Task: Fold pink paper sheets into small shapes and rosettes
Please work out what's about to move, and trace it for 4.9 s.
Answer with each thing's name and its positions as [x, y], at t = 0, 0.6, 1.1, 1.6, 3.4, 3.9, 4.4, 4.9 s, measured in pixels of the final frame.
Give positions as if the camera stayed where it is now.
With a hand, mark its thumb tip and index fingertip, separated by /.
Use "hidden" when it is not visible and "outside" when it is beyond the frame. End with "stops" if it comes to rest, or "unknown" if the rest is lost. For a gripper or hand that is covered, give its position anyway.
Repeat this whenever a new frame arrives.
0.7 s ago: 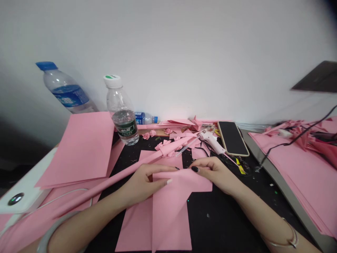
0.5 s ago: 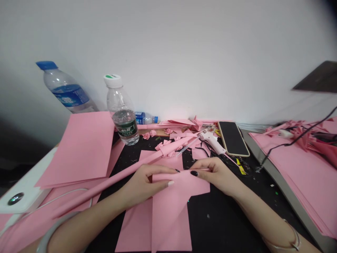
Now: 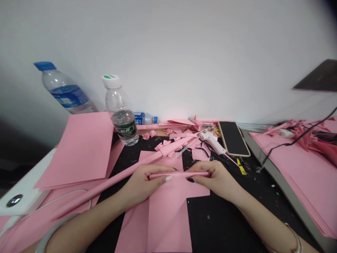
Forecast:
pink paper sheet with diagonal crease: [170, 198] [170, 205] [171, 206] [175, 205] [170, 195] [168, 177] [175, 175] [173, 170]
left hand: [171, 177]/[177, 172] [173, 186]/[181, 182] [175, 186]/[179, 183] [174, 181]/[176, 191] [167, 167]/[161, 181] [158, 158]/[160, 168] [156, 156]/[169, 164] [159, 163]/[160, 147]
right hand: [190, 178]/[187, 178] [188, 184]/[189, 188] [187, 186]/[189, 190] [190, 182]/[191, 188] [194, 176]/[198, 183] [209, 160]/[203, 153] [199, 160]/[197, 160] [200, 159]/[201, 152]

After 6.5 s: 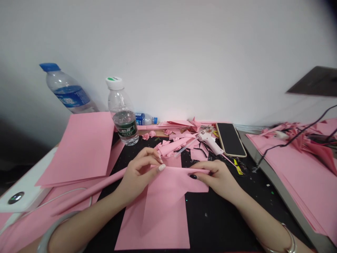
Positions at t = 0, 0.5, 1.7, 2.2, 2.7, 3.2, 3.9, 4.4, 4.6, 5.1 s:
pink paper sheet with diagonal crease: [168, 186] [166, 205] [164, 195] [168, 192] [181, 181] [180, 172] [175, 159] [176, 163] [176, 161] [175, 155]
left hand: [162, 165]/[161, 172] [173, 186]/[162, 195] [169, 172]/[170, 178] [167, 170]/[171, 173] [161, 166]/[165, 170] [164, 170]/[168, 150] [160, 159]/[162, 165] [162, 163]/[163, 152] [164, 167]/[164, 150] [160, 165]/[164, 160]
right hand: [192, 173]/[188, 174] [184, 187]/[188, 196] [188, 171]/[190, 173] [187, 169]/[188, 174] [200, 159]/[200, 161] [199, 157]/[197, 152] [198, 158]/[191, 158] [196, 162]/[193, 151] [194, 168]/[192, 151] [201, 162]/[196, 157]

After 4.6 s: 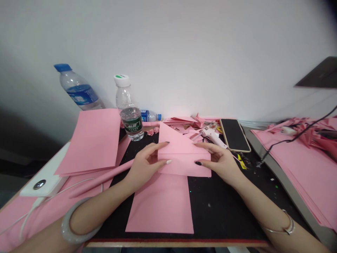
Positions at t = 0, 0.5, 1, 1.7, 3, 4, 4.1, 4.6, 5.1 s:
pink paper sheet with diagonal crease: [180, 155] [179, 148] [195, 157] [174, 193] [173, 193] [176, 172] [176, 170] [180, 172] [181, 198]
left hand: [169, 160]/[168, 143] [165, 157]/[169, 153] [150, 144]/[160, 137] [175, 173]/[179, 179] [177, 169]/[172, 180] [159, 148]/[173, 150] [161, 149]/[173, 151] [175, 163]/[180, 154] [179, 176]/[168, 182]
right hand: [198, 161]/[195, 145] [204, 155]/[200, 151] [215, 143]/[214, 144] [188, 173]/[191, 177] [184, 174]/[187, 181] [199, 154]/[200, 158] [200, 153]/[200, 156] [203, 158]/[199, 155] [184, 170]/[183, 174]

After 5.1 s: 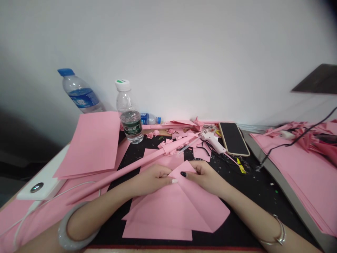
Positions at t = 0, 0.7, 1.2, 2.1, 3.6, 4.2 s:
pink paper sheet with diagonal crease: [179, 202] [180, 208] [177, 206] [176, 188] [172, 174] [170, 173]
right hand: [183, 174]/[182, 178] [183, 171]/[191, 181] [184, 169]/[193, 179] [193, 161]/[196, 167] [194, 165]/[204, 172] [198, 167]/[201, 168]

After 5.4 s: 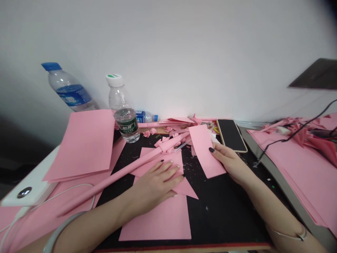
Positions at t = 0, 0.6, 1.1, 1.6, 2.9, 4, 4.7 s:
pink paper sheet with diagonal crease: [168, 172] [168, 170] [168, 167] [183, 157] [174, 157] [180, 178] [183, 174]
rectangular pink paper strip: [206, 150] [196, 132] [188, 122] stops
left hand: [175, 192]/[185, 177] [170, 185]/[182, 183] [158, 168]/[166, 155] [174, 182]/[170, 147] [161, 155]/[168, 153] [170, 168]/[177, 159] [164, 162]/[168, 166]
right hand: [209, 150]/[209, 154] [200, 139]/[199, 135] [189, 161]/[184, 148] [192, 150]/[190, 156] [188, 157]/[181, 145] [188, 165]/[180, 157] [202, 162]/[191, 161]

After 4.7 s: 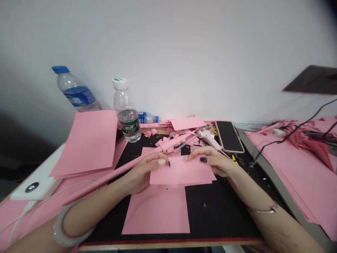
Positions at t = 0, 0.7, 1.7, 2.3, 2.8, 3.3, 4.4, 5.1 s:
pink paper sheet with diagonal crease: [182, 171] [176, 160] [174, 157] [172, 157] [171, 158] [172, 157] [183, 179] [183, 179]
left hand: [165, 160]/[168, 163] [164, 156]/[163, 143] [164, 156]/[162, 144] [165, 156]/[160, 144] [166, 157]/[160, 145] [165, 157]/[161, 144] [172, 176]/[175, 166] [171, 174]/[174, 160]
right hand: [200, 160]/[190, 159] [189, 158]/[186, 146] [186, 157]/[186, 145] [183, 157]/[184, 145] [183, 159]/[184, 146] [187, 158]/[184, 150] [188, 174]/[184, 170] [182, 166]/[194, 167]

